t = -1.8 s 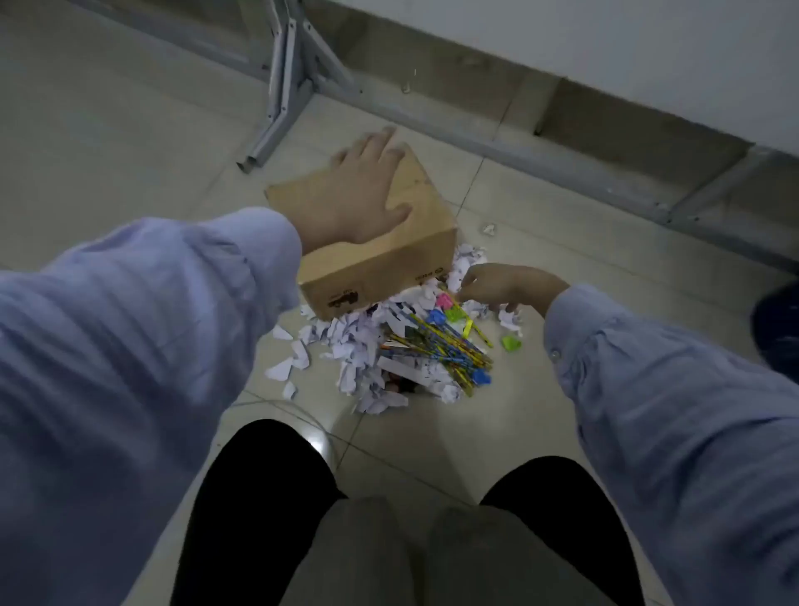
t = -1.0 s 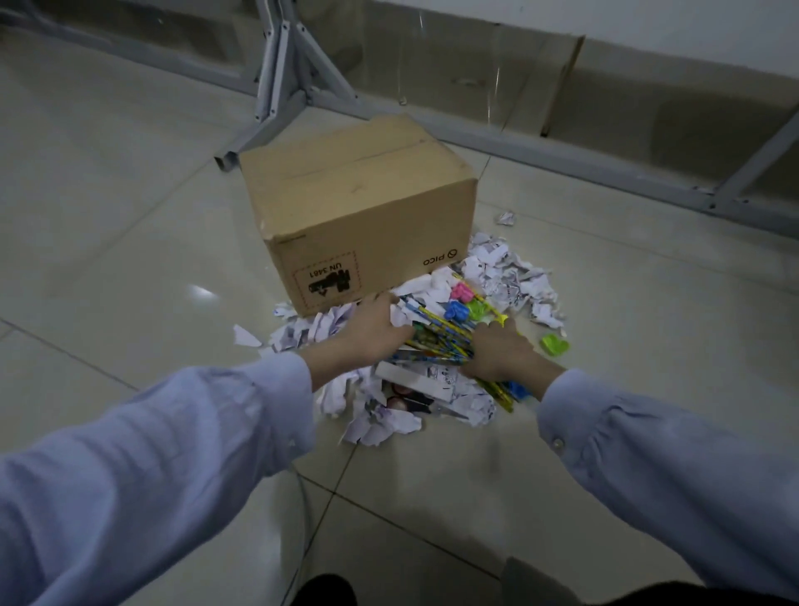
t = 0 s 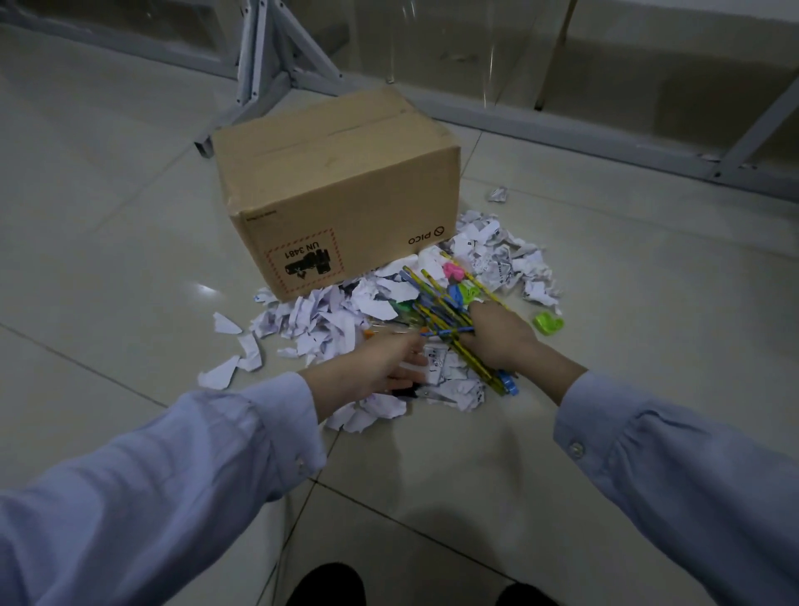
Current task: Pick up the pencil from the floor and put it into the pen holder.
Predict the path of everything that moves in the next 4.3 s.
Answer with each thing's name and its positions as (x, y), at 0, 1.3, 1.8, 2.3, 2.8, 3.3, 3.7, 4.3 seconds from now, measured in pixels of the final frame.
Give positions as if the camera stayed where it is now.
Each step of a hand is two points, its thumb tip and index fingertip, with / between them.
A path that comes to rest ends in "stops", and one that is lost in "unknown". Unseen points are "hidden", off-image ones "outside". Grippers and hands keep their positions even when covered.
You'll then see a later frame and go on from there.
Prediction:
bunch of blue and yellow pencils: (459, 340) (391, 332) (384, 349) (376, 348) (373, 350) (373, 345) (387, 345) (390, 345)
bunch of blue and yellow pencils: (452, 310) (452, 310) (462, 339) (459, 333) (469, 332) (492, 317) (509, 298) (515, 266)
left hand: (426, 337)/(426, 350) (385, 288)/(392, 298) (386, 292)/(393, 313) (387, 299)/(383, 319) (386, 304)/(384, 322) (384, 300)/(385, 311) (398, 301)/(398, 313) (403, 302)/(404, 319)
right hand: (456, 330)/(473, 325) (443, 394)/(435, 376) (446, 341)/(467, 322) (439, 342)/(465, 335) (454, 337)/(473, 334) (481, 322)/(501, 332) (476, 303)/(490, 306) (486, 268)/(486, 264)

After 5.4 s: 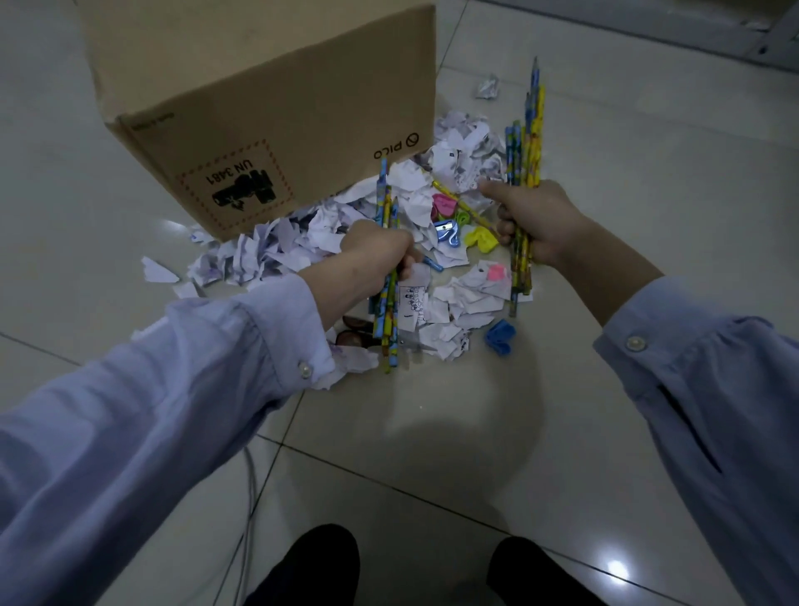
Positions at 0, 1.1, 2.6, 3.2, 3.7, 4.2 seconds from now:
bunch of blue and yellow pencils: (387, 272) (377, 262) (337, 208) (349, 212) (357, 224) (343, 237)
bunch of blue and yellow pencils: (524, 200) (508, 206) (552, 153) (571, 125) (543, 150) (527, 154)
left hand: (408, 250)/(408, 255) (412, 241)/(412, 249) (370, 163)/(388, 160) (402, 150)/(427, 140) (418, 144)/(433, 166) (422, 179)/(438, 195)
right hand: (479, 184)/(497, 197) (475, 212)/(506, 219) (516, 123)/(518, 85) (535, 93)/(538, 65) (474, 84)/(478, 99) (454, 102)/(443, 129)

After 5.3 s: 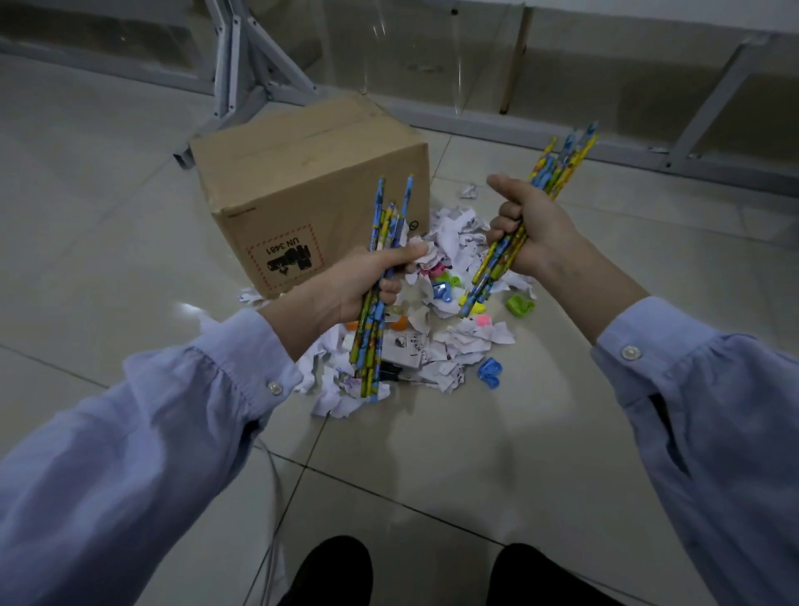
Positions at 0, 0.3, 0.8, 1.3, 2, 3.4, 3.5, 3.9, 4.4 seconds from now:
bunch of blue and yellow pencils: (378, 290) (393, 300) (395, 294) (371, 291) (370, 268) outside outside hidden hidden
bunch of blue and yellow pencils: (524, 221) (517, 216) (516, 213) (536, 212) (553, 225) hidden hidden hidden hidden
left hand: (428, 250)/(417, 260) (451, 273)/(443, 277) (452, 281)/(422, 271) (412, 273)/(401, 273) (399, 224)/(401, 238) unknown
right hand: (496, 181)/(486, 181) (500, 159)/(491, 178) (500, 154)/(489, 178) (527, 158)/(516, 179) (542, 170)/(527, 190) unknown

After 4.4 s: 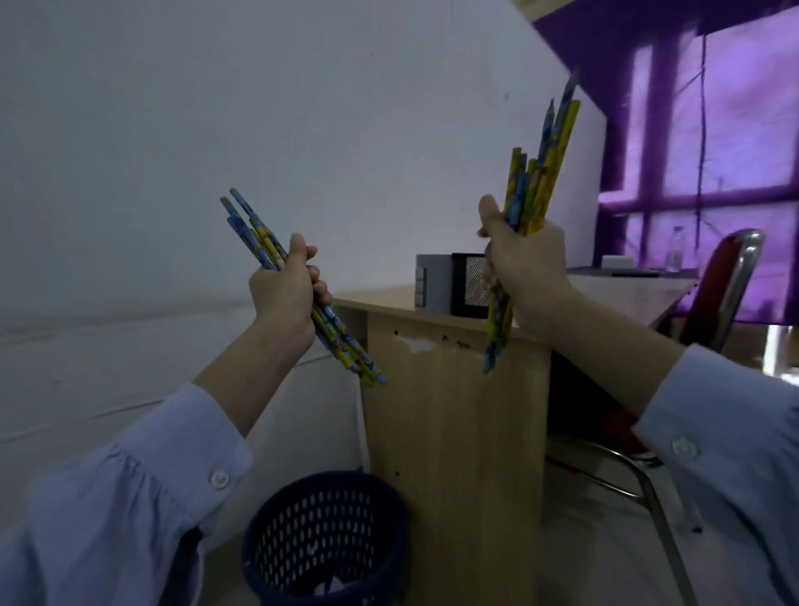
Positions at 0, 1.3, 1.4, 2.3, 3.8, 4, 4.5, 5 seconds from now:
bunch of blue and yellow pencils: (303, 290) (442, 188) (448, 193) (468, 237) (472, 246) (472, 246) (472, 246) hidden
bunch of blue and yellow pencils: (527, 225) (543, 177) (530, 189) (512, 230) (500, 250) (500, 250) (500, 250) hidden
left hand: (297, 234)/(319, 253) (434, 156)/(441, 174) (444, 166)/(448, 183) (478, 192)/(465, 205) (443, 199)/(424, 191) (413, 210)/(396, 201) (282, 255)/(264, 237) outside
right hand: (486, 194)/(481, 232) (530, 149)/(522, 175) (521, 161)/(513, 188) (501, 192)/(490, 212) (535, 175)/(542, 167) (533, 169)/(539, 157) (354, 251)/(357, 232) outside

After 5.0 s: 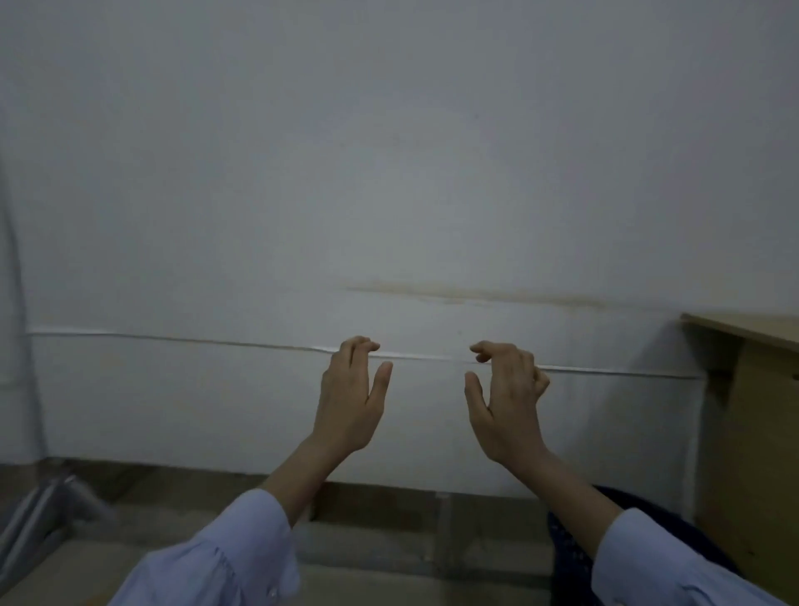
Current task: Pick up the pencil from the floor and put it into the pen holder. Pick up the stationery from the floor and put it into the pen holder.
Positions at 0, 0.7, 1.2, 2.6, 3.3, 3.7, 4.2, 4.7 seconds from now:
left hand: (385, 361)/(378, 345) outside outside outside outside outside outside outside
right hand: (469, 374)/(467, 352) outside/(260, 579) outside outside outside outside outside outside

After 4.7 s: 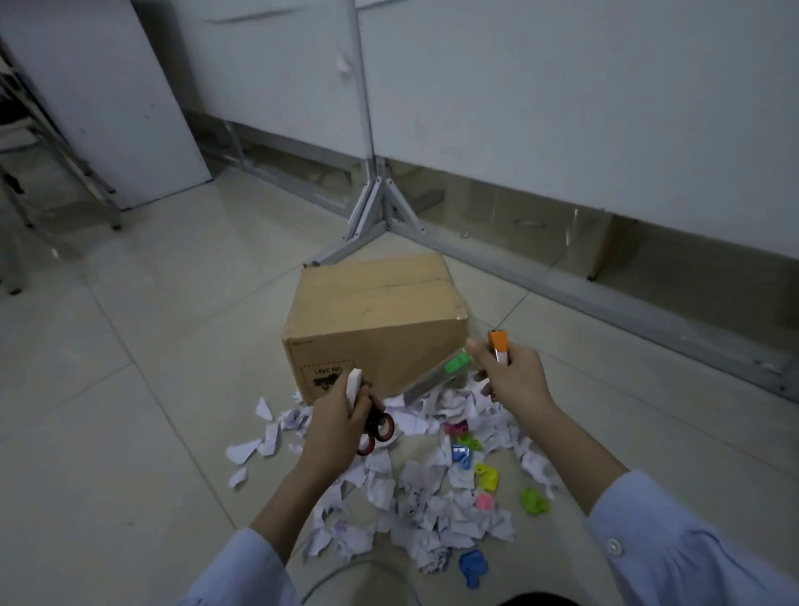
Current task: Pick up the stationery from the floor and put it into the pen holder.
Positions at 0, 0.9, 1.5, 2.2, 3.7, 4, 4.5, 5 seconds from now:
red and black scissors: (373, 424) (665, 317) hidden hidden hidden hidden hidden hidden
flat white stationery case: (353, 390) (637, 257) hidden hidden hidden hidden hidden hidden
orange utility knife: (501, 354) outside hidden hidden hidden hidden hidden hidden
clear and green utility knife: (437, 376) outside hidden hidden hidden hidden hidden hidden
left hand: (364, 384)/(364, 404) (646, 223)/(658, 266) unknown
right hand: (468, 340)/(482, 367) outside unknown

